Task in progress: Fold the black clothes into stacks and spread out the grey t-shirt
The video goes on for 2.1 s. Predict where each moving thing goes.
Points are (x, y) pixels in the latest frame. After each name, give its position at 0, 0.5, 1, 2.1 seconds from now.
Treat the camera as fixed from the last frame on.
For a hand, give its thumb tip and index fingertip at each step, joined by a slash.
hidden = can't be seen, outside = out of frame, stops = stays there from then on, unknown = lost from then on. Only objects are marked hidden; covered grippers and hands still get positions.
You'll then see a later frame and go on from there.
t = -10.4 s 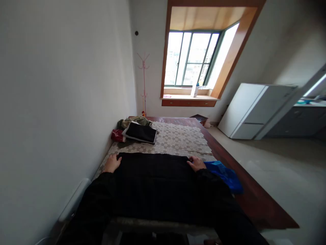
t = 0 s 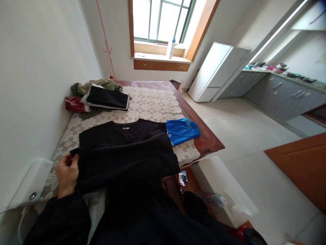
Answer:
black sleeveless t-shirt: (125, 155) (125, 155) (126, 154) (120, 165)
left hand: (78, 155)/(76, 154) (78, 155)/(75, 155) (77, 154)/(76, 155) (10, 205)/(13, 202)

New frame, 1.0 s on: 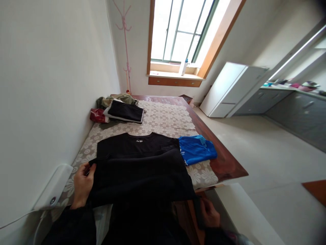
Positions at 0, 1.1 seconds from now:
black sleeveless t-shirt: (139, 169) (135, 182)
left hand: (95, 164)/(94, 164) (42, 209)/(42, 205)
right hand: (205, 199)/(203, 198) (204, 179)/(202, 173)

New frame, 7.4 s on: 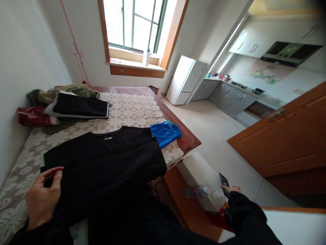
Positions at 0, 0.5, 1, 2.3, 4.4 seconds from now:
black sleeveless t-shirt: (107, 170) (110, 168) (115, 166) (113, 153) (111, 195)
left hand: (61, 172)/(62, 171) (58, 172)/(58, 169) (53, 170)/(44, 167) (51, 136)/(47, 131) outside

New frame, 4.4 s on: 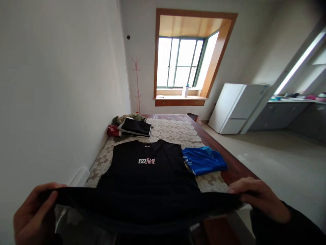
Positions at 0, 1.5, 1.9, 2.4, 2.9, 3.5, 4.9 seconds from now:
black sleeveless t-shirt: (148, 182) (149, 164) (148, 164) (148, 164) (148, 173) (149, 158) (146, 157)
left hand: (61, 187)/(60, 182) (119, 149)/(115, 144) (103, 181)/(99, 182) (102, 179)/(97, 183) (93, 190)/(92, 187) (110, 148)/(108, 149) (147, 161)/(149, 153)
right hand: (237, 197)/(231, 195) (178, 145)/(180, 141) (191, 178)/(194, 181) (193, 177)/(197, 182) (203, 187)/(202, 181) (184, 145)/(184, 146) (150, 159)/(150, 152)

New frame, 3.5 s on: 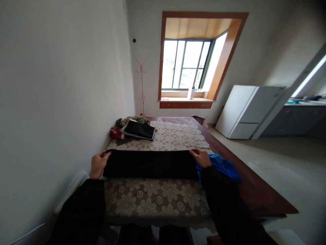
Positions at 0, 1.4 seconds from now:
left hand: (110, 152)/(109, 152) (150, 166)/(152, 158)
right hand: (190, 151)/(190, 152) (152, 165)/(152, 157)

